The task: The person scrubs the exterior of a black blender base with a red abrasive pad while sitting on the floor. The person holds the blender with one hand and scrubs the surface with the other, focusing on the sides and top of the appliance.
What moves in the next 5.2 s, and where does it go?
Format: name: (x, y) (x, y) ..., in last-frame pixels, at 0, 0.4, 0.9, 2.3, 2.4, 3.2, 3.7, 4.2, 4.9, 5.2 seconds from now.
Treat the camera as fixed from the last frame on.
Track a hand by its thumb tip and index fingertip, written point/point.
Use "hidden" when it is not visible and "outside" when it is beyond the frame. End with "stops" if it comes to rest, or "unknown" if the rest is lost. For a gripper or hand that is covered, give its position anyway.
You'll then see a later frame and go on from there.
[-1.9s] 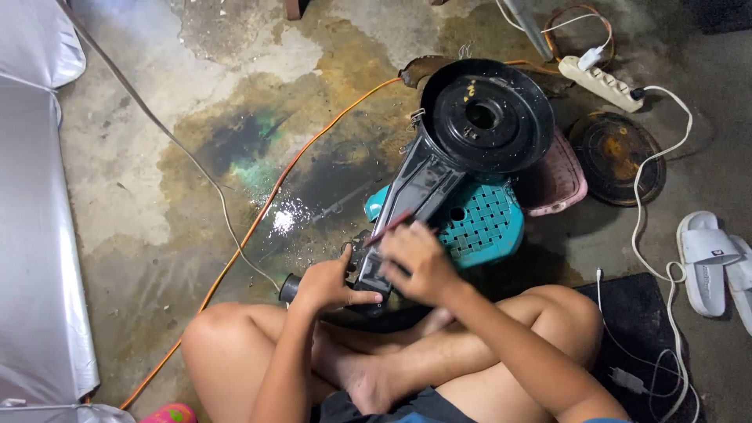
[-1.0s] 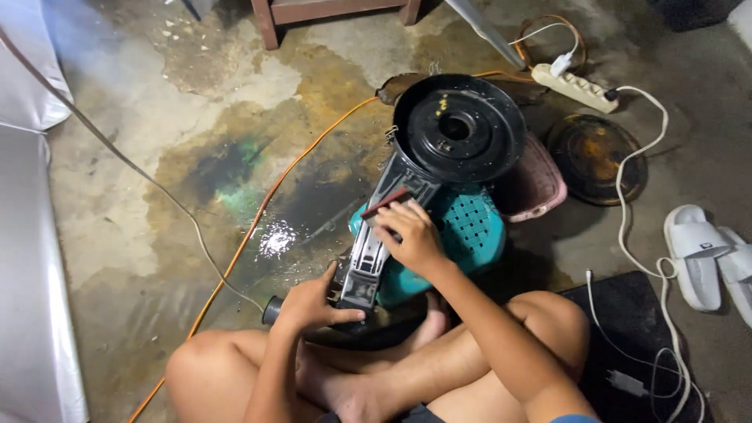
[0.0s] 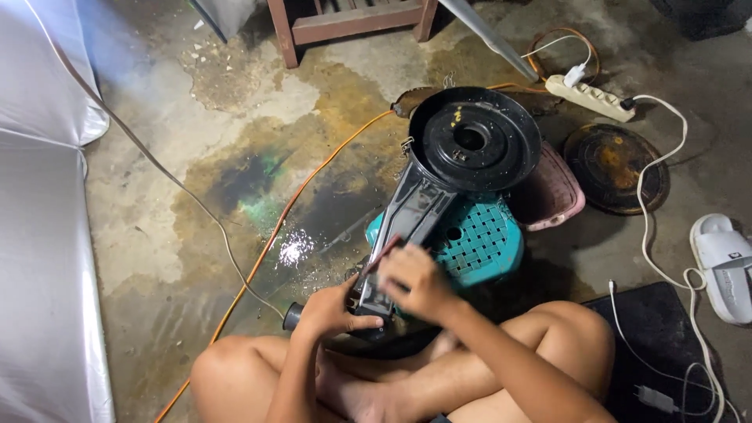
red abrasive pad: (385, 253) (397, 233) (404, 225) (404, 267) (407, 259) (413, 249) (409, 255) (417, 241) stops
right hand: (376, 279)/(379, 276) (387, 259)/(388, 256) (393, 252)/(391, 244) (367, 317)/(389, 271) (365, 304)/(392, 262) (366, 291)/(395, 252) (365, 299)/(393, 258) (370, 279)/(404, 241) (366, 283)/(397, 245) (369, 280)/(397, 242)

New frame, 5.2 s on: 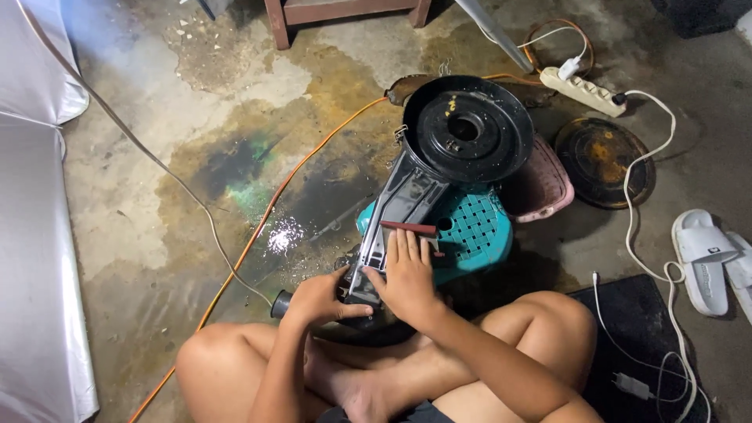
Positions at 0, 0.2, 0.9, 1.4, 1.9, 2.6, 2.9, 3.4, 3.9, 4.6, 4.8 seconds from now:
red abrasive pad: (410, 231) (399, 259) (404, 250) (405, 245) (401, 256) (401, 254) (402, 256) (412, 232) (406, 250) (404, 254) (410, 235)
right hand: (364, 269)/(393, 232) (351, 306)/(380, 263) (359, 294)/(388, 252) (360, 288)/(388, 247) (355, 304)/(383, 262) (359, 301)/(387, 257) (358, 305)/(385, 259) (366, 271)/(398, 233) (355, 298)/(388, 255) (351, 304)/(385, 259) (363, 274)/(394, 236)

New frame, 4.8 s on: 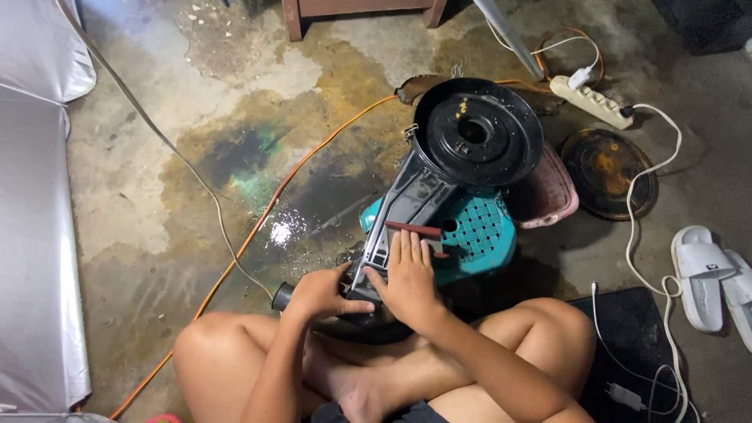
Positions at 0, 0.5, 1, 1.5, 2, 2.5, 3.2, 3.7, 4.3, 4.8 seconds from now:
red abrasive pad: (415, 234) (405, 254) (413, 238) (416, 234) (404, 256) (411, 244) (411, 242) (406, 253) (408, 224) (414, 230)
right hand: (366, 270)/(399, 234) (354, 299)/(389, 257) (361, 276)/(394, 240) (362, 273)/(397, 237) (356, 301)/(387, 259) (360, 285)/(395, 246) (358, 281)/(393, 244) (360, 293)/(388, 256) (393, 259)/(398, 242) (402, 254)/(403, 231)

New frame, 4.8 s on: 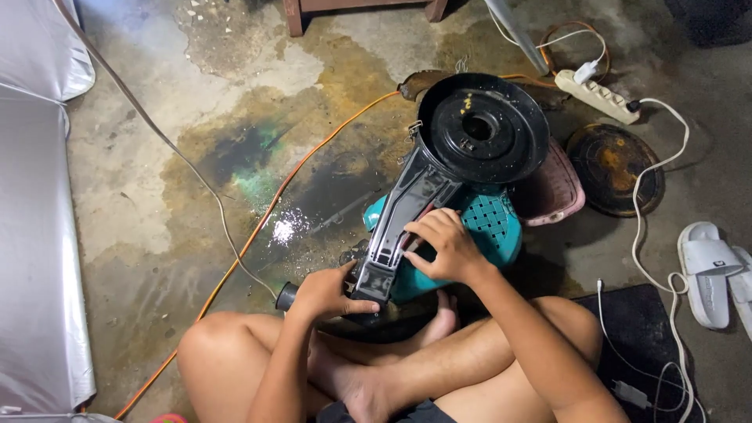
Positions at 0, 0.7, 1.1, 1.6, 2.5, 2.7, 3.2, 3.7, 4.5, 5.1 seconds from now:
red abrasive pad: (416, 228) (429, 233) (439, 229) (440, 227) (437, 220) (433, 218) (435, 218) (437, 213) (431, 218) (439, 206)
right hand: (404, 252)/(405, 229) (430, 236)/(431, 239) (435, 233)/(432, 229) (436, 231)/(440, 200) (421, 220)/(431, 202) (421, 215)/(431, 198) (420, 226)/(427, 207) (423, 217)/(428, 202) (402, 228)/(414, 213) (413, 216)/(423, 202)

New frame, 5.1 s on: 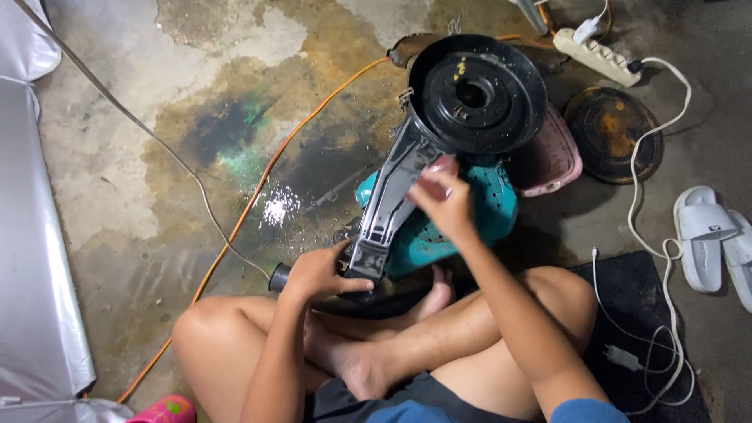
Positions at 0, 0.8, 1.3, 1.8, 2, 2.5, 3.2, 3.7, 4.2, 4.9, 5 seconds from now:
red abrasive pad: (435, 179) (429, 183) (421, 194) (429, 183) (420, 196) (423, 193) (415, 202) (430, 184) (415, 200) (421, 192) (428, 185)
right hand: (408, 190)/(417, 175) (406, 191)/(416, 177) (395, 202)/(406, 185) (406, 191)/(417, 176) (396, 206)/(406, 190) (397, 201)/(406, 187) (391, 211)/(402, 194) (405, 191)/(416, 176) (392, 209)/(402, 192) (397, 201)/(406, 185) (404, 192)/(415, 177)

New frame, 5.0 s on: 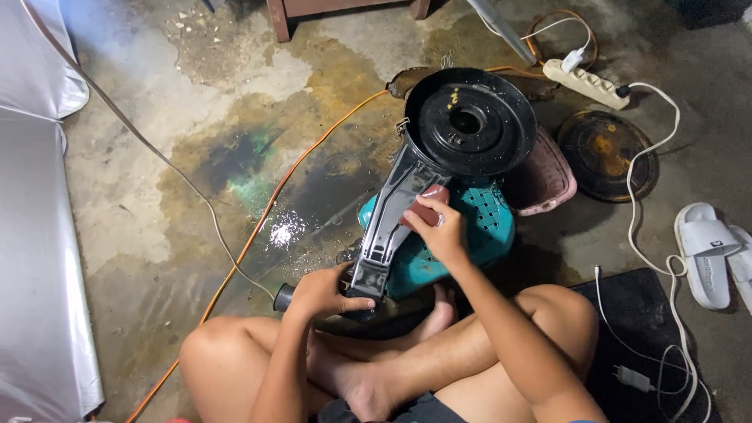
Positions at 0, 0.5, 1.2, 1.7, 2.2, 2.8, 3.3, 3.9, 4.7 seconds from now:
red abrasive pad: (427, 207) (410, 225) (415, 224) (413, 216) (414, 212) (412, 215) (410, 222) (409, 230) (415, 218)
right hand: (403, 214)/(413, 200) (387, 236)/(397, 219) (394, 236)/(400, 216) (389, 238)/(386, 219) (399, 241)/(388, 219) (410, 252)/(393, 221) (423, 240)/(401, 214) (420, 249)/(391, 232) (414, 237)/(393, 218)

